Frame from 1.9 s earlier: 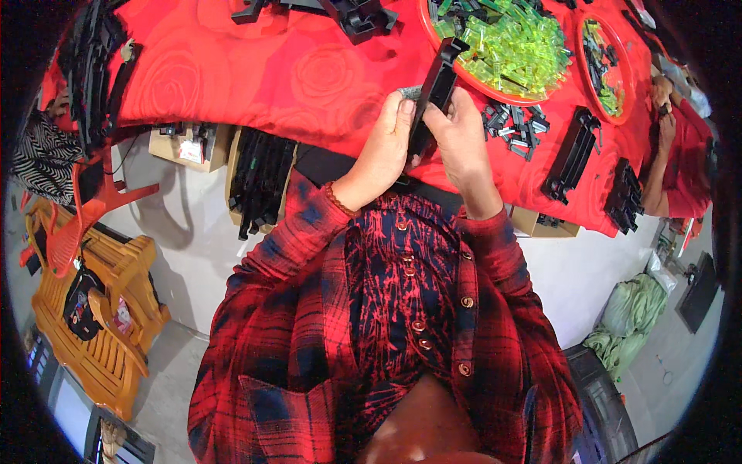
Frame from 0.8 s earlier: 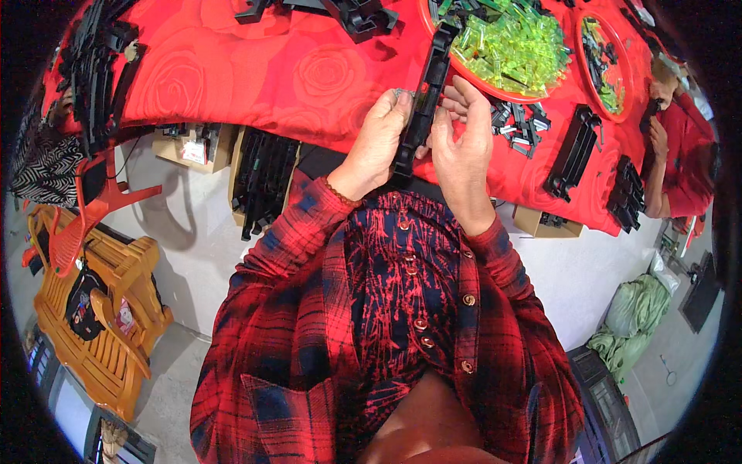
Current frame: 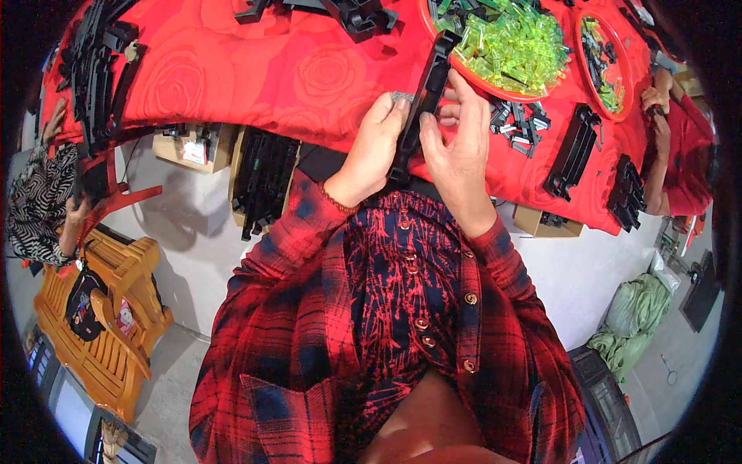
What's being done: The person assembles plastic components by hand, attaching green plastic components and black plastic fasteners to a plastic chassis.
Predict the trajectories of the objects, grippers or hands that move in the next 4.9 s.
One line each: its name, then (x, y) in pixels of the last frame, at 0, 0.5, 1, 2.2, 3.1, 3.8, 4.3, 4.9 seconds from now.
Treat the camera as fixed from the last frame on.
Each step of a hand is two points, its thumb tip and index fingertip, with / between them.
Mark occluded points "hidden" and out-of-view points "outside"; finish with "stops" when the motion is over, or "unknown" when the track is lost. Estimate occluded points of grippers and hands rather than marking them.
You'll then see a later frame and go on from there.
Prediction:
long black plastic chassis: (423, 107) (418, 106) (415, 104) (412, 118) (402, 114) (403, 120) (395, 138) (409, 136)
small black plastic fastener: hidden hidden hidden hidden hidden hidden (474, 124) (464, 143)
left hand: (403, 98)/(420, 101) (393, 128)/(386, 123) (392, 127)/(383, 118) (397, 94)/(423, 96) (390, 85)/(416, 118) (393, 97)/(422, 115) (381, 119)/(411, 148) (433, 158)/(429, 130)
right hand: (429, 119)/(453, 76) (422, 114)/(438, 80) (443, 113)/(452, 91) (422, 141)/(430, 99) (528, 60)/(525, 48) (480, 138)/(489, 134) (480, 137)/(486, 134) (474, 149)/(464, 153)

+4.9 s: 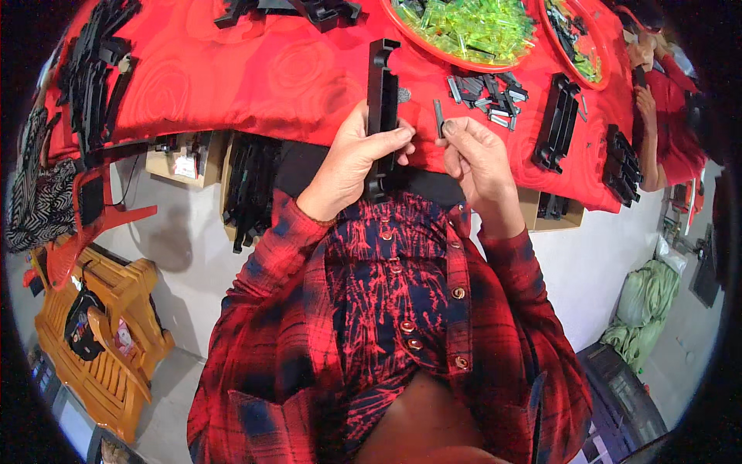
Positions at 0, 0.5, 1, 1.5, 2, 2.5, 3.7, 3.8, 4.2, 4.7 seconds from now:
long black plastic chassis: (381, 116) (384, 116) (390, 123) (389, 126) (406, 132) (409, 135) (408, 140) (407, 141) (410, 142) (413, 141)
small black plastic fastener: (439, 118) (415, 141) (428, 149) (434, 145) (409, 127) (405, 131) (406, 141) (404, 141) hidden hidden
left hand: (406, 132)/(402, 109) (415, 132)/(407, 113) (413, 136)/(418, 114) (375, 105)/(410, 121) (384, 116)/(417, 114) (386, 116)/(417, 119) (391, 116)/(421, 122) (393, 117)/(423, 124) (398, 120)/(424, 125) (411, 130)/(415, 108)
right hand: (450, 123)/(441, 129) (427, 144)/(418, 149) (435, 139)/(428, 132) (446, 149)/(452, 133) (428, 107)/(427, 99) (418, 113)/(416, 113) (414, 119)/(417, 119) (413, 118)/(417, 119) (418, 128)/(420, 126) (422, 128)/(422, 126)

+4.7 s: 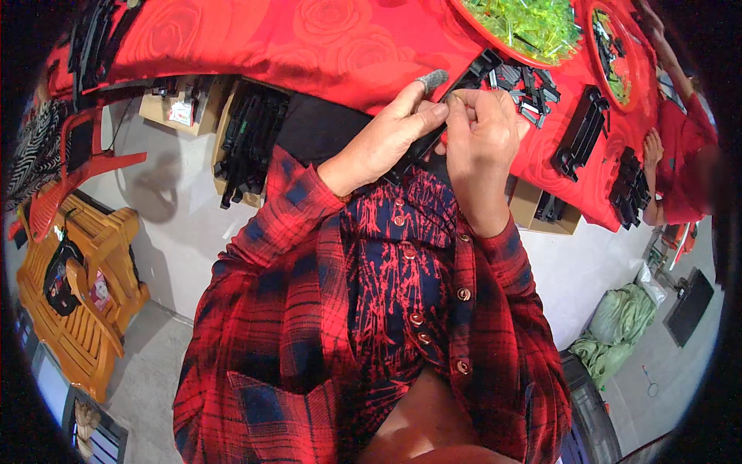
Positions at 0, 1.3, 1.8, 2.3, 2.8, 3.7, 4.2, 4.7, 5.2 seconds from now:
long black plastic chassis: (441, 116) (437, 114) (436, 116) (435, 113) (434, 115) (438, 120) (398, 61) (388, 51) (400, 43)
left hand: (444, 104)/(448, 83) (439, 118)/(440, 119) (439, 115)/(439, 121) (443, 113)/(439, 126) (441, 114)/(439, 129) (414, 105)/(444, 108) (392, 65)/(401, 32) (391, 51)/(397, 29) (399, 41)/(399, 25)
right hand: (454, 105)/(455, 103) (468, 81)/(502, 56) (468, 89)/(494, 58) (470, 96)/(500, 66) (465, 95)/(500, 67) (484, 84)/(504, 68) (460, 86)/(473, 83) (404, 119)/(411, 110) (414, 112)/(416, 110)

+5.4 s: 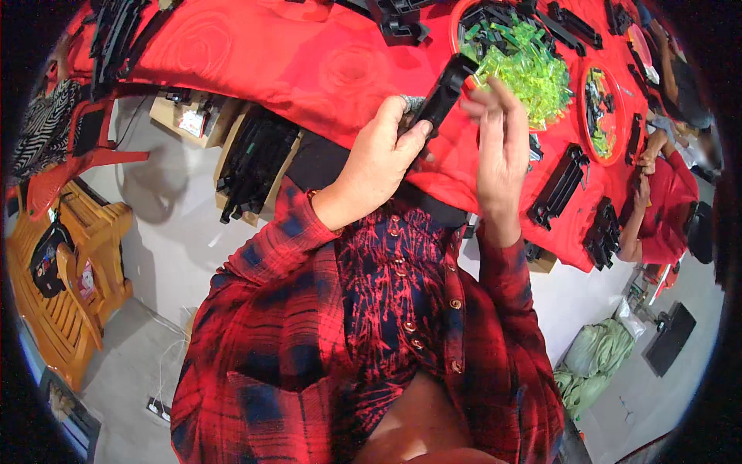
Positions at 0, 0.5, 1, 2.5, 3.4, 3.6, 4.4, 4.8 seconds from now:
long black plastic chassis: (424, 123) (424, 129) (427, 144) (417, 161) (414, 154) (417, 158) (426, 152) (430, 158)
left hand: (424, 125)/(425, 114) (427, 128)/(418, 131) (439, 135)/(436, 142) (410, 176)/(420, 166) (417, 153)/(410, 158) (416, 163)/(424, 164) (402, 148)/(420, 118) (426, 166)/(431, 143)
right hand: (490, 108)/(480, 87) (461, 89)/(460, 72) (481, 104)/(479, 91) (472, 117)/(472, 99) (475, 120)/(479, 102) (482, 116)/(484, 101) (495, 119)/(497, 102) (487, 118)/(492, 96)

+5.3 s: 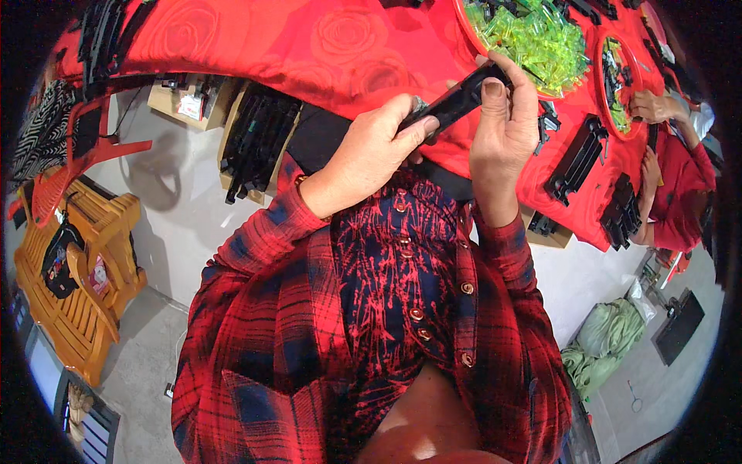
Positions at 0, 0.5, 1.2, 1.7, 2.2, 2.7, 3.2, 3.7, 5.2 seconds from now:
long black plastic chassis: (429, 123) (418, 126) (418, 109) (393, 102) (401, 77) (393, 80) stops
small translucent green plastic piece: hidden hidden hidden hidden hidden (454, 69) (438, 78) hidden (435, 80)
left hand: (434, 125)/(422, 129) (427, 126)/(424, 129) (404, 123)/(412, 96) (371, 130)/(379, 93) (381, 96)/(388, 61) (393, 97)/(390, 58) (392, 99)/(385, 70) stops
right hand: (492, 80)/(496, 55) (481, 79)/(483, 60) (489, 82)/(491, 74) (493, 91)/(499, 82) (520, 44)/(528, 38) (466, 73)/(464, 61) (447, 82)/(446, 72) unknown

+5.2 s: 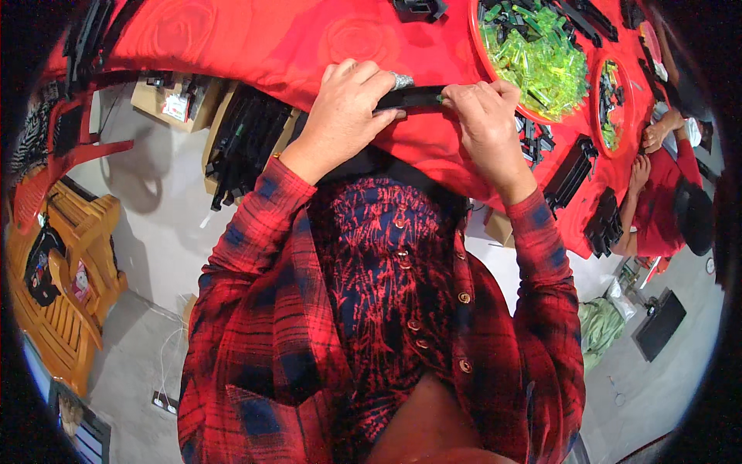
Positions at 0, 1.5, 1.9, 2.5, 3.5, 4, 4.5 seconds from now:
long black plastic chassis: (397, 99) (418, 127) (411, 128) (405, 127) stops
small translucent green plastic piece: (442, 99) (445, 118) (432, 119) (419, 112) stops
left hand: (396, 115)/(395, 87) (422, 145)/(402, 104) (402, 142)/(392, 113) (398, 135)/(381, 107) stops
right hand: (457, 106)/(449, 95) (457, 121)/(454, 111) (442, 120)/(438, 109) (436, 112)/(427, 102) (436, 110)/(425, 106) (429, 112)/(420, 108) (441, 113)/(430, 103)

